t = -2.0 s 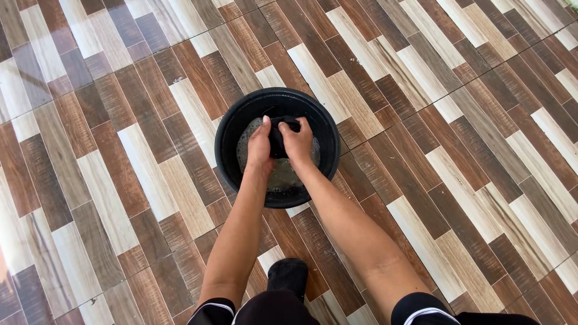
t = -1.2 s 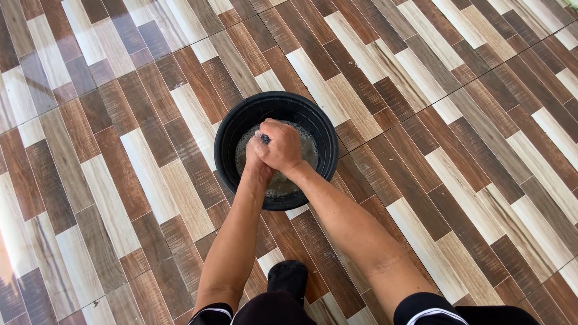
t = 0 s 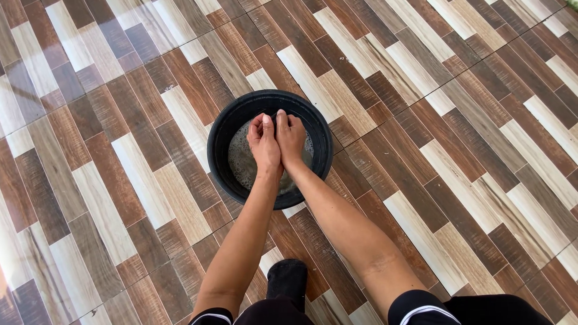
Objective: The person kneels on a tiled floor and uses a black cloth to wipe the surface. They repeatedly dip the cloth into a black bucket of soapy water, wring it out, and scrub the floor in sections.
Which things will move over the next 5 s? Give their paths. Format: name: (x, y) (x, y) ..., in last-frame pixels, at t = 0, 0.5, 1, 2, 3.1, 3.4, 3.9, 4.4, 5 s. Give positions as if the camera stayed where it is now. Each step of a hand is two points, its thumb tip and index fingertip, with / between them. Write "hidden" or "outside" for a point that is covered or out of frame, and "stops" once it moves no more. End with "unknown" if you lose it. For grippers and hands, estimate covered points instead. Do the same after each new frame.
black cloth: (275, 131) (265, 128) (265, 134) (281, 157) (270, 124) (271, 133) (276, 111) (276, 109) (438, 61)
left hand: (268, 116)/(266, 114) (265, 111)/(262, 125) (259, 115)/(264, 118) (280, 147)/(267, 139) (260, 115)/(270, 126) (272, 129)/(259, 125) (256, 132)/(253, 111) (245, 88)/(256, 75) outside
right hand: (280, 111)/(277, 125) (271, 112)/(273, 120) (256, 129)/(264, 129) (283, 137)/(291, 138) (255, 125)/(271, 122) (273, 130)/(285, 123) (306, 103)/(307, 106) (313, 70)/(308, 69) (546, 33)/(435, 69)

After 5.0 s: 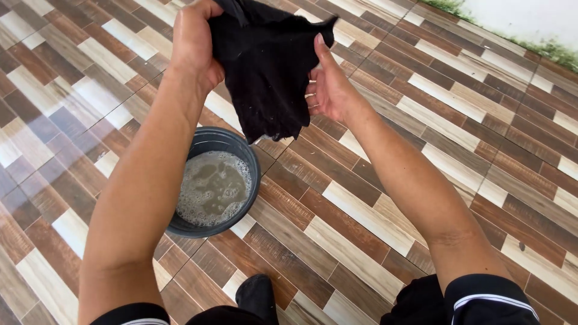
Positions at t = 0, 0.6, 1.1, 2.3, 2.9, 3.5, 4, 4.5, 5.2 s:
black cloth: (269, 72) (419, 123) (439, 143) (506, 149) (512, 151) (504, 147) (491, 165) (476, 182) (473, 190)
left hand: (224, 18)/(225, 18) (395, 113)/(382, 109) (411, 126)/(414, 112) (474, 127)/(478, 124) (479, 139)/(483, 118) (475, 135)/(489, 117) (465, 129)/(475, 121) (441, 175)/(451, 168) (451, 175)/(460, 168)
right hand: (324, 36)/(287, 78) (441, 100)/(452, 63) (489, 128)/(480, 124) (547, 153)/(555, 136) (553, 153)/(560, 140) (545, 152)/(550, 144) (538, 159)/(540, 152) (512, 207)/(505, 198) (508, 199)/(504, 192)

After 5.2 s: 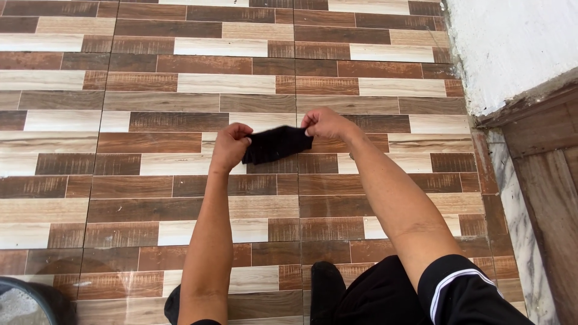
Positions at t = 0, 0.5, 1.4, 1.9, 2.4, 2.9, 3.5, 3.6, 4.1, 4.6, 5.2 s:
black cloth: (276, 144) (282, 153) (267, 170) (244, 90) (241, 17) (239, 11) (235, 109) (234, 126) (233, 64) (223, 26) (222, 40)
left hand: (251, 142)/(254, 131) (240, 145)/(245, 129) (262, 190)/(253, 164) (239, 94)/(233, 77) (237, 12)/(230, 4) (234, 7)/outside (228, 118)/(222, 100) (225, 133)/(219, 116) (226, 63)/(220, 48) (215, 25)/(208, 11) (215, 35)/(208, 22)
right hand: (306, 135)/(301, 128) (316, 132)/(310, 121) (265, 188)/(264, 167) (243, 98)/(244, 73) (239, 19)/outside (238, 9)/outside (228, 108)/(240, 88) (226, 124)/(239, 102) (229, 62)/(237, 43) (219, 29)/(223, 8) (217, 41)/(225, 24)

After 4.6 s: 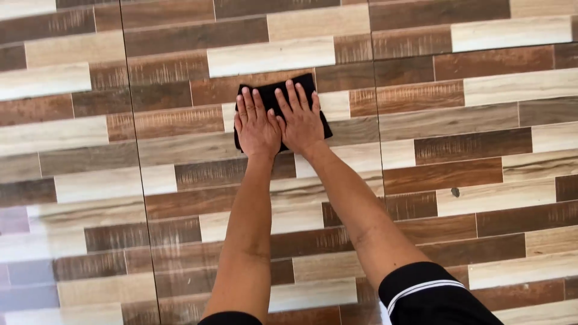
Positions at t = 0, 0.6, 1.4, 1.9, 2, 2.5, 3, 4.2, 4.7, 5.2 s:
black cloth: (280, 109) (283, 126) (280, 273) (267, 228) (260, 193) (241, 108) (240, 93) (246, 241) (242, 246) (219, 155)
left hand: (271, 111)/(255, 91) (275, 125)/(260, 106) (274, 275)/(260, 252) (260, 225)/(245, 205) (253, 193)/(238, 174) (233, 104)/(218, 85) (230, 80)/(219, 67) (240, 239)/(226, 218) (238, 243)/(226, 223) (212, 149)/(197, 131)
right hand: (277, 116)/(275, 89) (279, 131)/(282, 105) (279, 280)/(282, 258) (264, 233)/(267, 210) (257, 200)/(259, 176) (238, 109)/(241, 85) unknown

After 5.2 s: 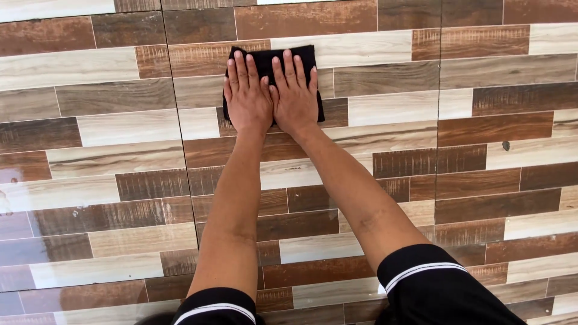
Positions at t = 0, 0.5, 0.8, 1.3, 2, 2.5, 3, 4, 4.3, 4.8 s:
black cloth: (272, 85) (257, 27) (253, 15) (261, 100) (274, 205) (275, 207) (276, 197) (277, 183) (266, 174) (186, 101)
left hand: (265, 78)/(247, 55) (249, 18)/outside (248, 7)/outside (253, 96)/(234, 72) (270, 203)/(254, 182) (227, 226)/(210, 203) (276, 196)/(261, 176) (274, 193)/(258, 171) (261, 184)/(247, 161) (180, 105)/(164, 80)
right hand: (271, 85)/(275, 58) (256, 26)/outside (253, 13)/outside (260, 102)/(262, 74) (274, 206)/(278, 184) (268, 216)/(267, 190) (281, 200)/(274, 177) (279, 194)/(275, 167) (265, 183)/(262, 156) (185, 104)/(182, 73)

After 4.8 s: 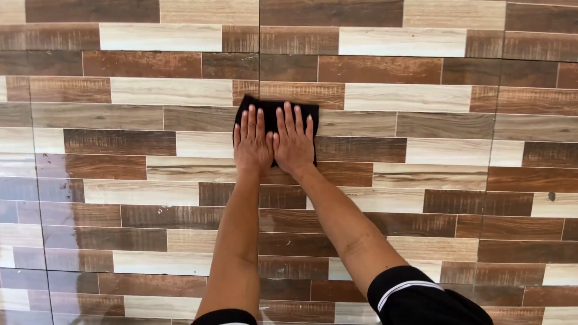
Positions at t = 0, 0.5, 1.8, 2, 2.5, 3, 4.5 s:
black cloth: (276, 129) (250, 81) (252, 192) (250, 161) (248, 72) (251, 86) (264, 239)
left hand: (271, 132)/(260, 110) (245, 82)/(232, 62) (251, 199)/(242, 175) (248, 168)/(238, 145) (245, 75)/(230, 53) (248, 87)/(233, 65) (262, 246)/(251, 224)
right hand: (276, 132)/(277, 107) (249, 82)/(251, 59) (254, 198)/(255, 174) (253, 167)/(254, 143) (249, 74)/(253, 49) (253, 86)/(257, 62) (266, 245)/(268, 225)

